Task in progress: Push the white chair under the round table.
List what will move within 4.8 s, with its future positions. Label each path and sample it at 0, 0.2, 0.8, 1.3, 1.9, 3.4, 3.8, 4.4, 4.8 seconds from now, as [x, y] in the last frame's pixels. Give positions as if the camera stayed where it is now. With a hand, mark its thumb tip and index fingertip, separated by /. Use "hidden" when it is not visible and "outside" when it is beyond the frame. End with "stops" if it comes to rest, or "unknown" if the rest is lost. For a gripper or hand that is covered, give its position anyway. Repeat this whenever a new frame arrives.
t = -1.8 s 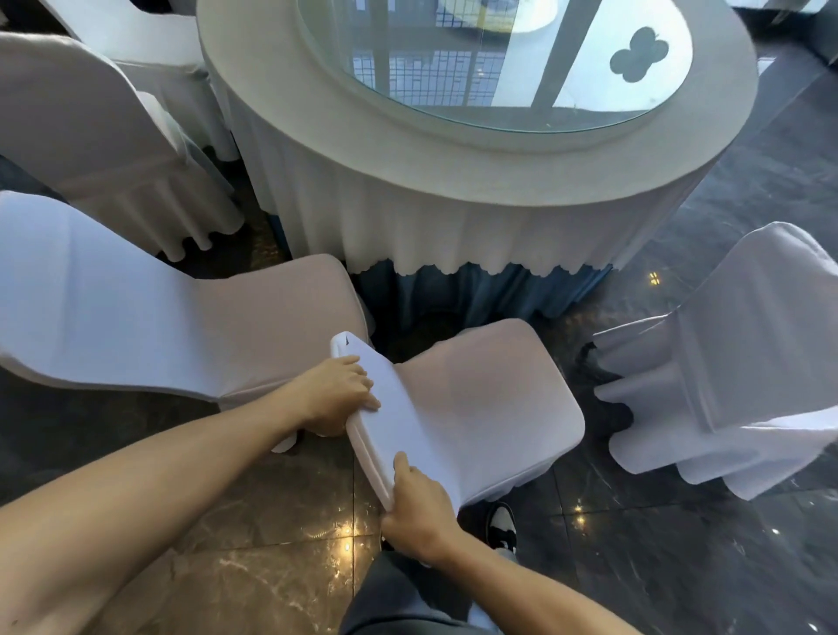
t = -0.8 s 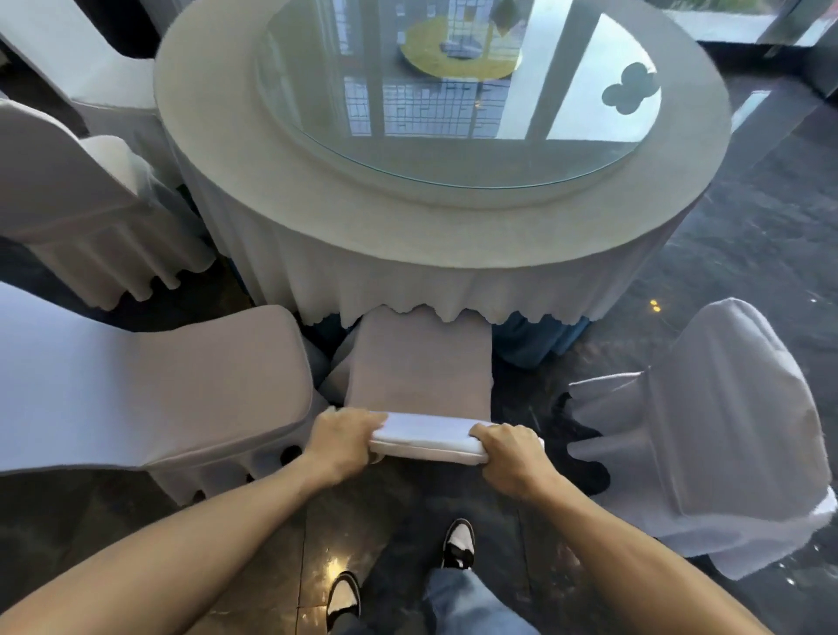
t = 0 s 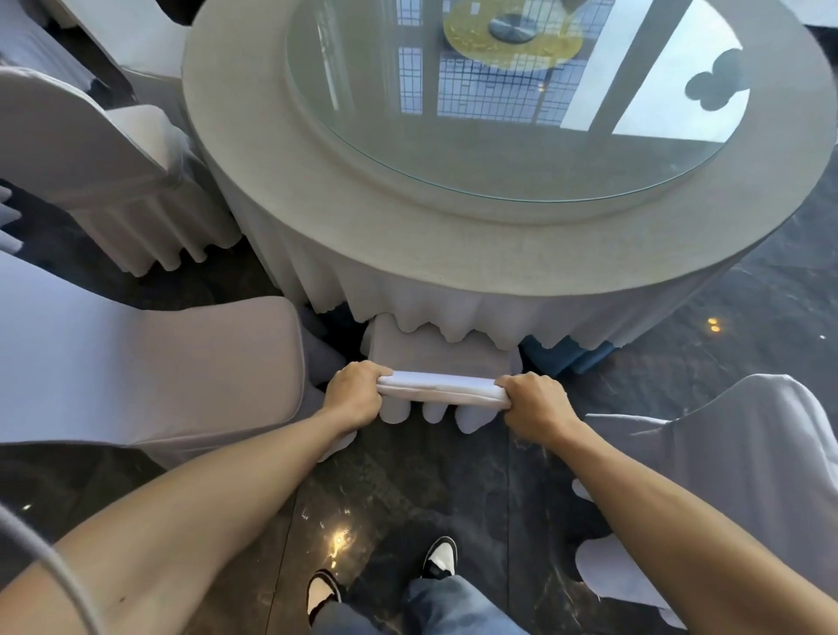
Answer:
white covered banquet chair: [138, 373] [138, 373] [138, 373] [138, 373] [138, 373] [187, 327] [227, 328] [251, 314] [258, 317]
left hand: [366, 387]/[393, 367] [367, 386]/[394, 367] [333, 388]/[355, 367] [121, 376]/[156, 351] outside outside [5, 325]/[47, 310] [74, 311]/[113, 300] [96, 320]/[130, 308]
right hand: [517, 410]/[504, 401] [513, 407]/[503, 397] [410, 415]/[424, 386] [211, 407]/[245, 382] outside outside/[17, 368] [113, 371]/[127, 358] [177, 340]/[191, 329] [200, 344]/[209, 337]

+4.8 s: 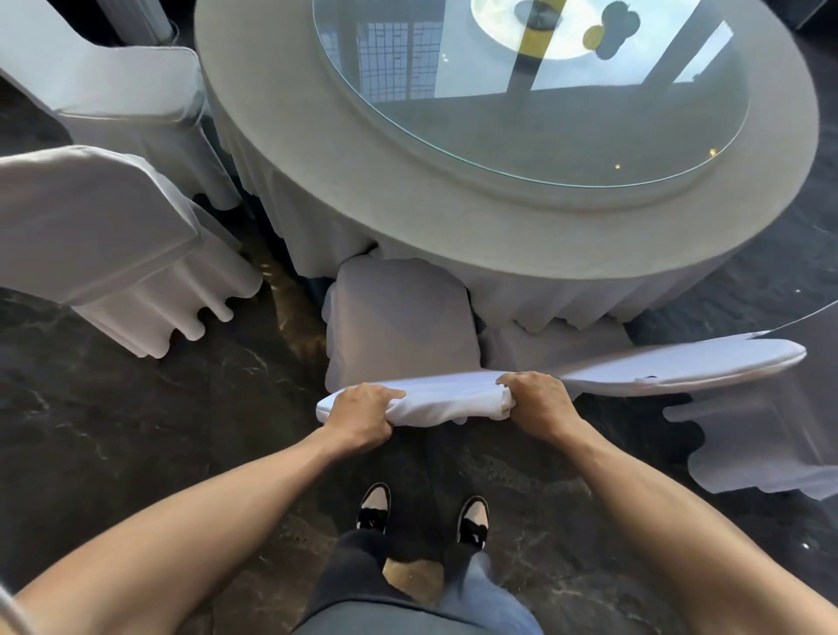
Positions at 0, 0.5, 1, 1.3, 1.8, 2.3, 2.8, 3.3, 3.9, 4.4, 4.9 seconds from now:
white covered banquet chair: [406, 360] [433, 368] [431, 366] [501, 369] stops
white covered banquet chair: [773, 426] [773, 426] [773, 426] [773, 426] [773, 426] [773, 426] outside outside [814, 334] [778, 320] [773, 312]
left hand: [389, 419]/[406, 394] [447, 442]/[457, 422] [517, 423]/[513, 412] [631, 387]/[617, 375] outside outside outside outside outside outside outside
right hand: [514, 405]/[506, 395] [571, 406]/[549, 393] [601, 401]/[584, 385] [718, 370]/[709, 350] outside outside outside outside outside outside outside

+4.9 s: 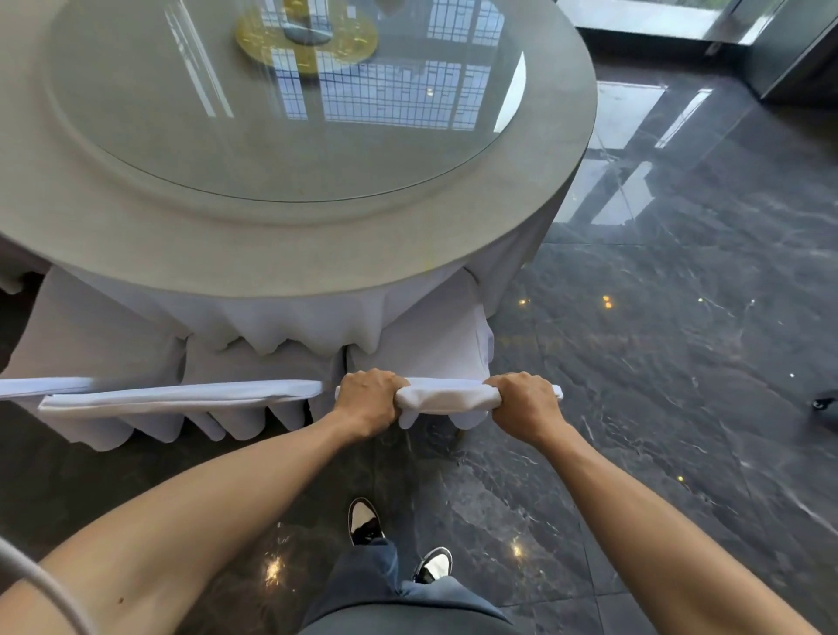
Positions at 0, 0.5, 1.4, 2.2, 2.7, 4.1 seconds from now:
white covered banquet chair: [432, 367] [430, 370] [439, 363] [442, 366] [441, 368] [604, 323]
left hand: [398, 402]/[401, 395] [389, 409]/[393, 409] [397, 406]/[408, 404] [393, 407]/[403, 407] [396, 409]/[400, 406] [707, 232]/[680, 200]
right hand: [504, 406]/[489, 401] [499, 409]/[490, 405] [503, 402]/[487, 392] [507, 403]/[487, 391] [511, 406]/[492, 397] [768, 243]/[757, 219]

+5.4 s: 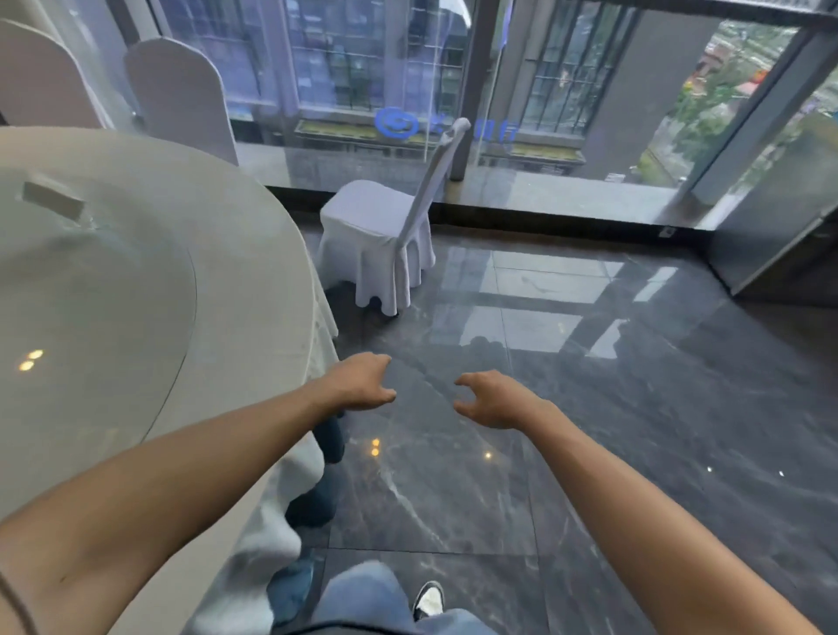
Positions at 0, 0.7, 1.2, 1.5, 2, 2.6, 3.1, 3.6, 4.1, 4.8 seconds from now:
white covered banquet chair: [390, 229] [390, 229] [390, 229] [395, 208] [394, 216] [361, 192] [330, 195] [298, 195] [307, 193] [305, 199]
left hand: [395, 392]/[384, 363] [448, 181]/[438, 178] [467, 130]/[448, 120] [461, 139]/[451, 136] [443, 142]/[441, 143] [413, 113]/[411, 116] [378, 106]/[373, 107] [341, 96]/[336, 97] [341, 95]/[328, 99] [334, 99]/[319, 104]
right hand: [457, 404]/[459, 382] [485, 184]/[479, 178] [485, 125]/[474, 106] [473, 126]/[460, 118] [458, 127]/[450, 134] [414, 96]/[409, 104] [366, 87]/[363, 93] [318, 79]/[316, 87] [315, 81]/[313, 89] [301, 87]/[302, 96]

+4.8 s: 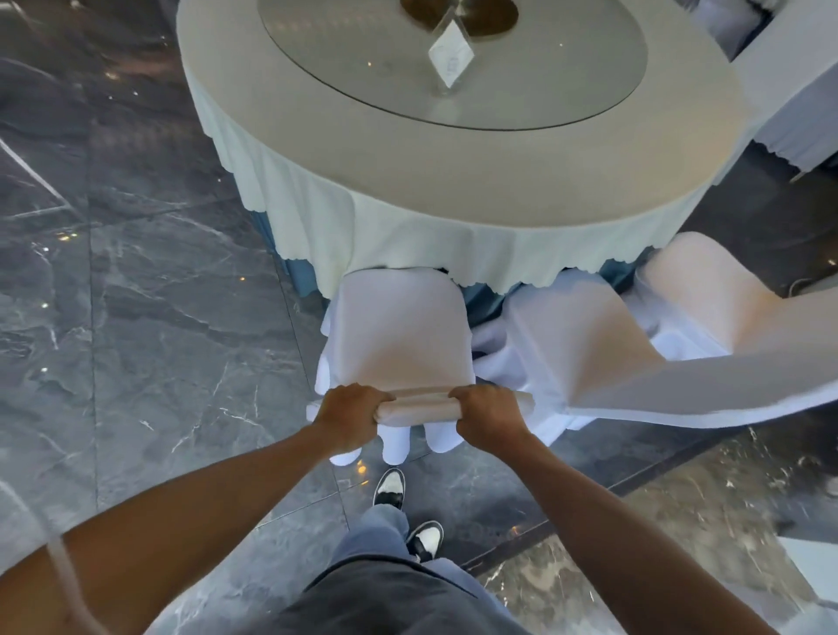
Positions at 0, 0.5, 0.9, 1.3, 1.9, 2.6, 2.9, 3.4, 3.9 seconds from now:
white covered banquet chair: [403, 367] [413, 336] [420, 339] [422, 340] [399, 348] stops
white covered banquet chair: [615, 367] [615, 367] [615, 367] [615, 367] [615, 367] [626, 366] [607, 339] [594, 315] [599, 316]
left hand: [367, 415]/[397, 390] [395, 356]/[415, 340] [415, 352]/[432, 337] [476, 367]/[476, 356] [786, 383]/[738, 336] [780, 408]/[787, 375] [718, 357]/[730, 331] [675, 317]/[687, 303] [691, 320]/[685, 312]
right hand: [467, 413]/[453, 397] [481, 356]/[465, 339] [496, 354]/[482, 340] [525, 358]/[510, 334] [755, 318]/[742, 293] [836, 380]/[803, 357] [777, 345]/[757, 339] [727, 308]/[706, 303] [736, 312]/[710, 306]

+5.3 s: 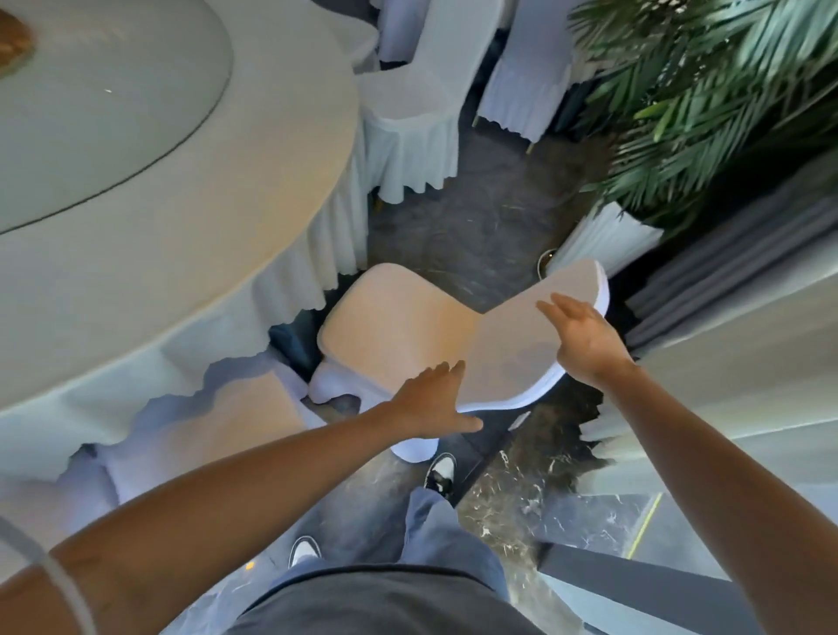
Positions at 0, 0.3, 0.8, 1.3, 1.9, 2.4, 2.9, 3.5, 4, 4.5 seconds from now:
white covered banquet chair: [458, 347] [458, 347] [450, 354] [391, 330] [373, 344] [374, 340] [370, 340] [360, 365] stops
left hand: [489, 418]/[470, 357] [585, 379]/[559, 327] [555, 354]/[551, 320] [438, 325]/[440, 296] [399, 340]/[403, 313] [407, 338]/[404, 316] [395, 353]/[393, 339] [428, 266]/[416, 257] [498, 188]/[483, 190] [481, 103]/[468, 105]
right hand: [573, 343]/[548, 298] [604, 321]/[577, 284] [583, 320]/[568, 302] [473, 305]/[460, 296] [442, 319]/[426, 314] [442, 325]/[427, 316] [437, 326]/[416, 317] [482, 269]/[465, 269] [554, 170]/[543, 177] [509, 100]/[498, 102]

